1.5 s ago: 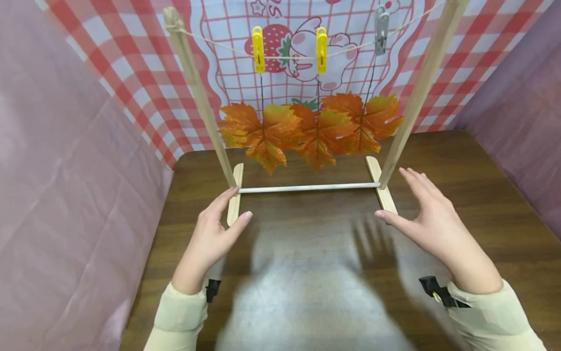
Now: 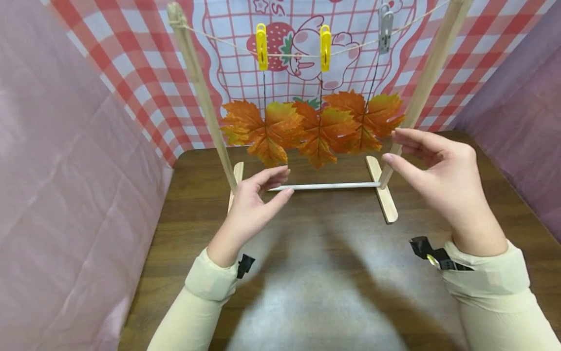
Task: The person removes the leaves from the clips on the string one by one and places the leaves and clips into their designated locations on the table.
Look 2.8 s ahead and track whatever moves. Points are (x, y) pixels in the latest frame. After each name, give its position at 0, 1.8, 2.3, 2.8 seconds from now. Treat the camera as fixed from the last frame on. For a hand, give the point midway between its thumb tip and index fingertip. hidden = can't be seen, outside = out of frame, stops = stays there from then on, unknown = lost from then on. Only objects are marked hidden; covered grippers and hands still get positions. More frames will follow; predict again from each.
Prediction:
left hand: (295, 181) (359, 117) (374, 95) (378, 82)

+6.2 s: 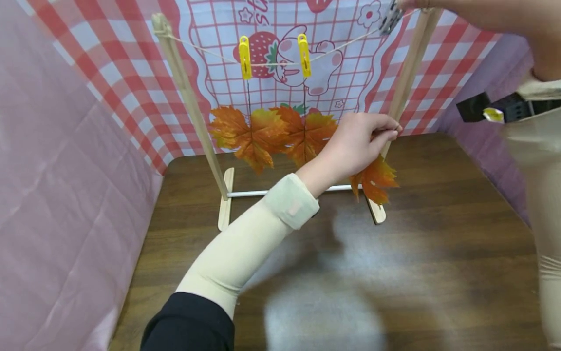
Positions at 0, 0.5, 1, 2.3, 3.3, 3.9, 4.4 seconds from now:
gray clothespin: hidden hidden (390, 73) (369, 136) (353, 173) (346, 190) (344, 200)
orange maple leaf: (373, 179) (367, 196) (355, 208) (295, 225) (250, 253) (240, 263) (239, 271)
left hand: (404, 134) (395, 154) (379, 166) (315, 188) (276, 204) (265, 216) (266, 223)

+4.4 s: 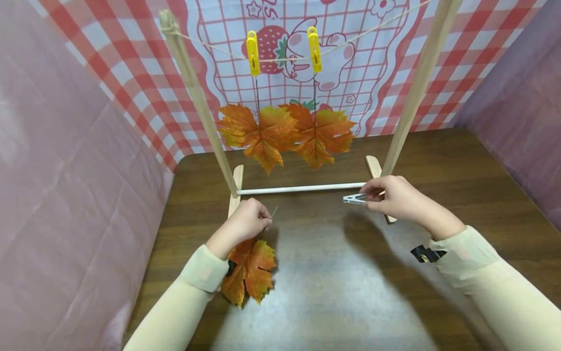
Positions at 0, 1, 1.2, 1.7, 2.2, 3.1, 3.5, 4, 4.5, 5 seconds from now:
gray clothespin: (356, 199) (359, 209) stops
left hand: (276, 222) (279, 229) (279, 229) (279, 230) (277, 225) (283, 204) (285, 199) (288, 196) (289, 186) (291, 179)
right hand: (368, 199) (369, 211) (370, 212) (372, 216) (369, 214) (365, 202) (363, 197) (362, 193) (361, 185) (359, 173)

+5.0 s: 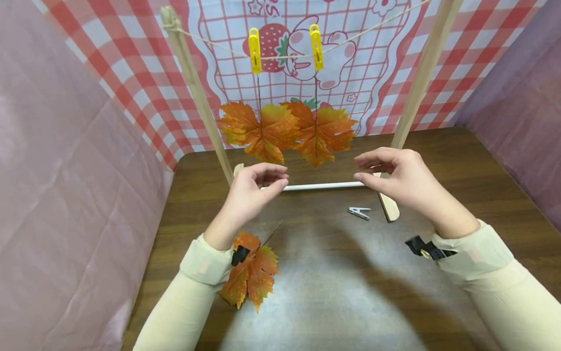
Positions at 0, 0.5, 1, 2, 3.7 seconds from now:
left hand: (292, 177) (294, 168) (298, 159) (306, 132) unknown
right hand: (360, 172) (357, 153) (357, 136) (355, 95) unknown

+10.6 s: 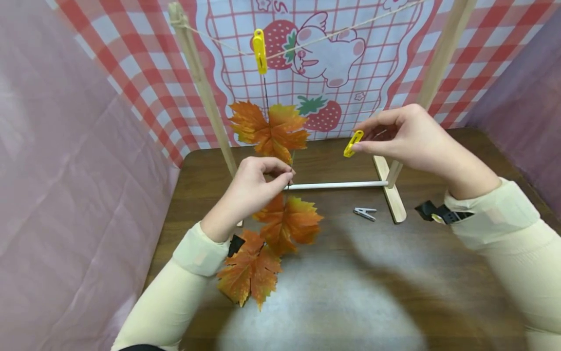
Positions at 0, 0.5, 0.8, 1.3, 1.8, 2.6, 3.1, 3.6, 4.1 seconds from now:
yellow clothespin: (353, 143) (351, 159) (349, 163) (348, 172) (347, 184) (347, 200) (349, 205) (351, 211) (355, 217)
orange maple leaf: (288, 223) (273, 229) (266, 235) (254, 246) (251, 254) (250, 262) (251, 264) stops
left hand: (298, 175) (284, 181) (277, 185) (270, 195) (266, 203) (265, 213) (266, 217) stops
right hand: (360, 144) (358, 154) (357, 161) (356, 172) (357, 183) (358, 200) (359, 207) (363, 212) (367, 217)

